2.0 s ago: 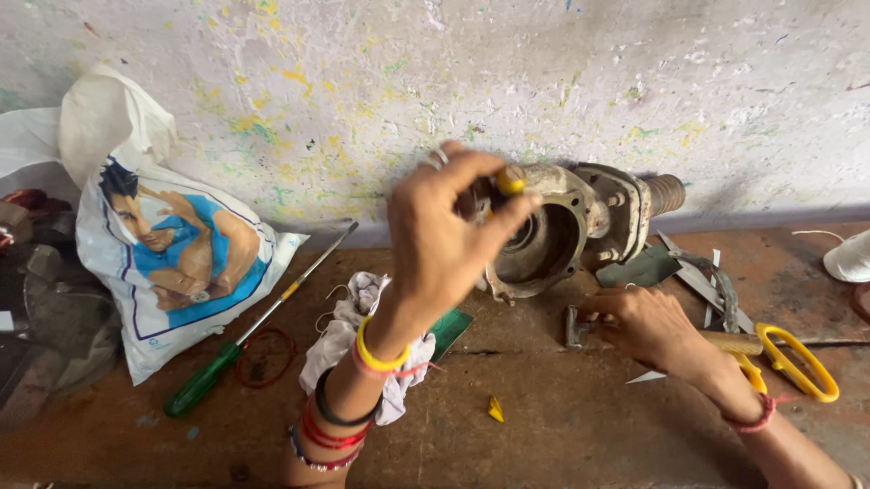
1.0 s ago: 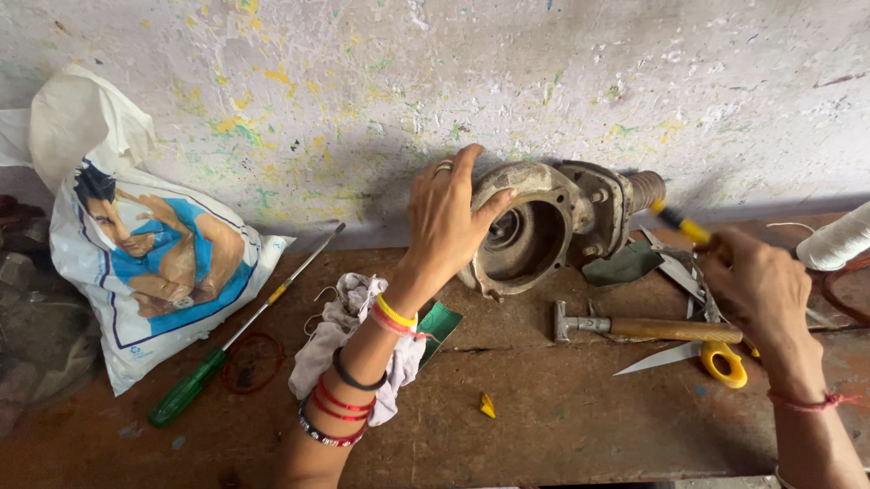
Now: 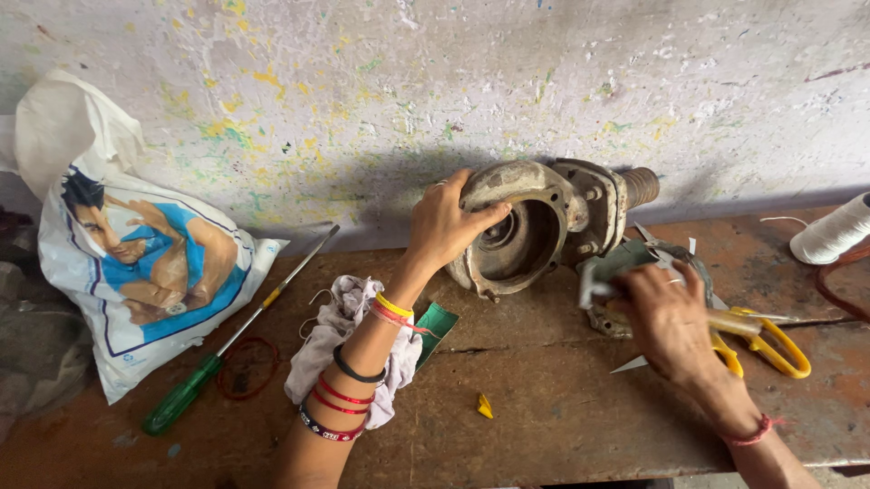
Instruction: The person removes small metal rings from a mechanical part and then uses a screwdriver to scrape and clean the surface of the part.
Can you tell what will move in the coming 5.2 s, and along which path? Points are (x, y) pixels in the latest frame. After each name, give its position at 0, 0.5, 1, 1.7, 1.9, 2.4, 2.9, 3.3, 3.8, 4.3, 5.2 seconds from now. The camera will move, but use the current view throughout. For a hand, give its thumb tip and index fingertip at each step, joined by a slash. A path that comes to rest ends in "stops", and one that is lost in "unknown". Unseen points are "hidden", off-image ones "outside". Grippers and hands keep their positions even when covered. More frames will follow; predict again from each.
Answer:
wooden-handled hammer: (687, 312) (755, 317) (763, 327) stops
metal pump housing: (540, 223) (536, 221) (539, 219) (566, 234) (570, 235) (576, 240) (586, 257) (591, 264) (577, 266) (572, 275) (572, 295)
left hand: (511, 211)/(470, 176) (508, 207)/(468, 172) (504, 209)/(475, 176) (542, 256)/(515, 197) (544, 263)/(517, 205) (551, 283)/(523, 221) (569, 326)/(544, 257) (577, 351)/(527, 237) (498, 267)/(474, 220) (507, 264)/(490, 237) (487, 268)/(484, 263)
right hand: (616, 297)/(616, 279) (676, 279)/(690, 267) (607, 170)/(616, 141) (638, 217)/(639, 191) (640, 219)/(643, 194) (647, 219)/(648, 207) (648, 207)/(651, 187) (651, 211)/(647, 195) (654, 213)/(650, 191) (584, 206)/(578, 184) (548, 235)/(566, 235)

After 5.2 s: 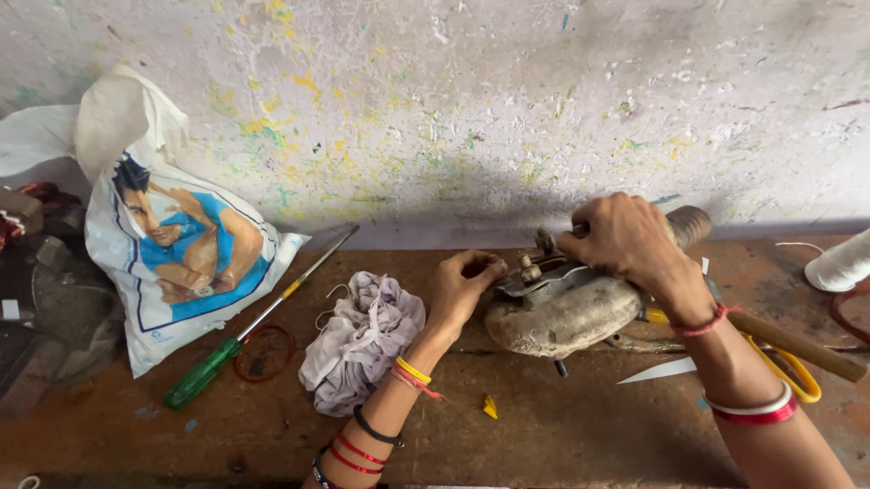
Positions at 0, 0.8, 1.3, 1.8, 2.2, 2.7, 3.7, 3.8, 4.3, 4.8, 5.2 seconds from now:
metal pump housing: (582, 296) (593, 313) (595, 319) (591, 323) (543, 278) (538, 267) stops
dark metal ring nut: hidden (617, 256) (622, 266) (630, 279) (596, 271) (549, 261) hidden hidden (550, 259) stops
pale metal ring nut: (529, 270) (529, 270) (529, 270) (529, 270) (529, 270) (529, 270) (480, 253) (483, 253) (477, 239) stops
left hand: (500, 267)/(497, 262) (529, 272)/(514, 284) (532, 279)/(515, 285) (530, 285)/(513, 291) (500, 215)/(469, 214) (478, 199)/(460, 210) (502, 271)/(479, 258) (504, 273)/(467, 256) (496, 265)/(466, 217) (494, 266)/(472, 216) (489, 260)/(474, 218)
right hand: (561, 237)/(578, 237) (596, 256)/(608, 253) (599, 264)/(609, 257) (610, 273)/(613, 271) (534, 261)/(557, 265) (538, 250)/(556, 251) (539, 277)/(539, 252) (553, 276)/(535, 257) (550, 280)/(544, 244) (538, 280)/(548, 234) (546, 277)/(542, 233)

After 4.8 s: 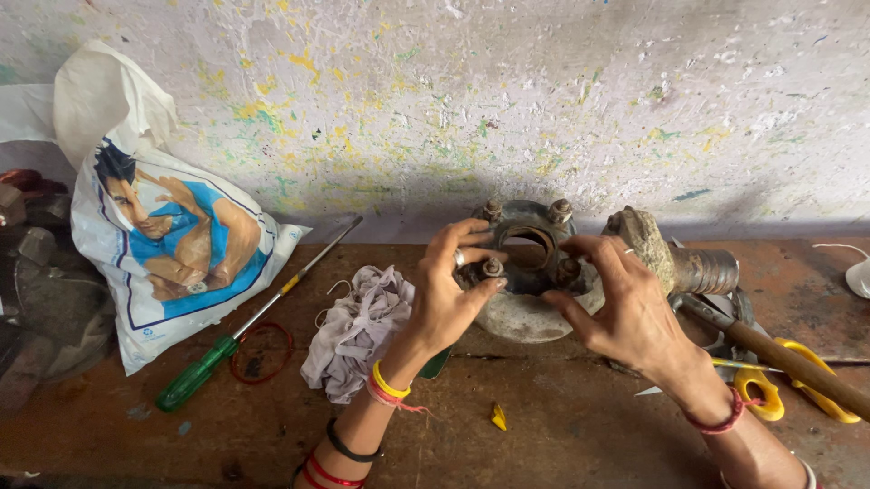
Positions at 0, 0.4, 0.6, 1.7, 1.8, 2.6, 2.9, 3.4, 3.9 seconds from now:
right hand: (553, 295)/(567, 246) (563, 293)/(561, 246) (560, 287)/(575, 235) (566, 294)/(563, 256) (555, 292)/(577, 240) (574, 276)/(578, 243) (565, 282)/(577, 245) (567, 281)/(569, 251) (697, 216)/(692, 203)

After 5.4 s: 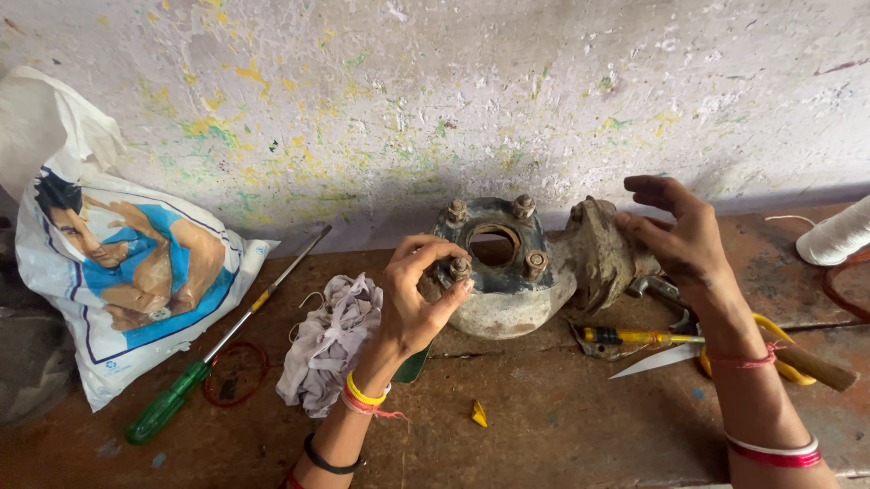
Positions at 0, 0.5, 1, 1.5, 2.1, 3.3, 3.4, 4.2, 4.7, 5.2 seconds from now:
left hand: (469, 286)/(460, 259) (473, 280)/(463, 254) (467, 279)/(445, 246) (462, 273)/(444, 234) (467, 270)/(445, 231) (467, 268)/(448, 226) (468, 271)/(441, 231) (471, 269)/(442, 225) (478, 278)/(438, 225) (470, 276)/(443, 225)
right hand: (616, 219)/(627, 183) (627, 205)/(626, 196) (531, 270)/(527, 241) (538, 275)/(535, 231) (527, 278)/(541, 230) (532, 273)/(533, 234) (524, 277)/(539, 231) (525, 270)/(536, 236) (522, 274)/(538, 236) (532, 271)/(538, 227)

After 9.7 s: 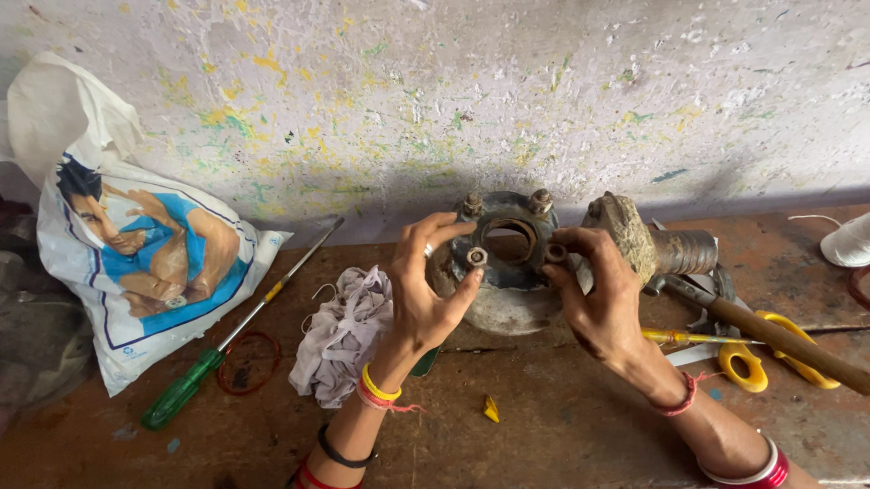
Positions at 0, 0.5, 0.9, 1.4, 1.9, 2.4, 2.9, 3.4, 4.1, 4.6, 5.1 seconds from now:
dark metal ring nut: (555, 253) (554, 248) (554, 253) (554, 249) (550, 249) (552, 251) (551, 252) (550, 254) (545, 388) stops
left hand: (478, 269)/(450, 216) (478, 259)/(457, 213) (478, 265)/(457, 213) (479, 263)/(462, 216) (477, 259)/(456, 219) (481, 261)/(454, 218) (482, 265)/(448, 220) (479, 268)/(474, 239) (465, 272)/(459, 221) (454, 257)/(445, 220) (457, 256)/(443, 220)
right hand: (549, 265)/(560, 233) (558, 261)/(564, 233) (552, 263)/(564, 231) (551, 262)/(560, 230) (550, 262)/(556, 228) (548, 264)/(556, 230) (551, 266)/(560, 232) (542, 260)/(540, 239) (537, 383)/(534, 368) (463, 279)/(477, 254) (461, 275)/(473, 251)

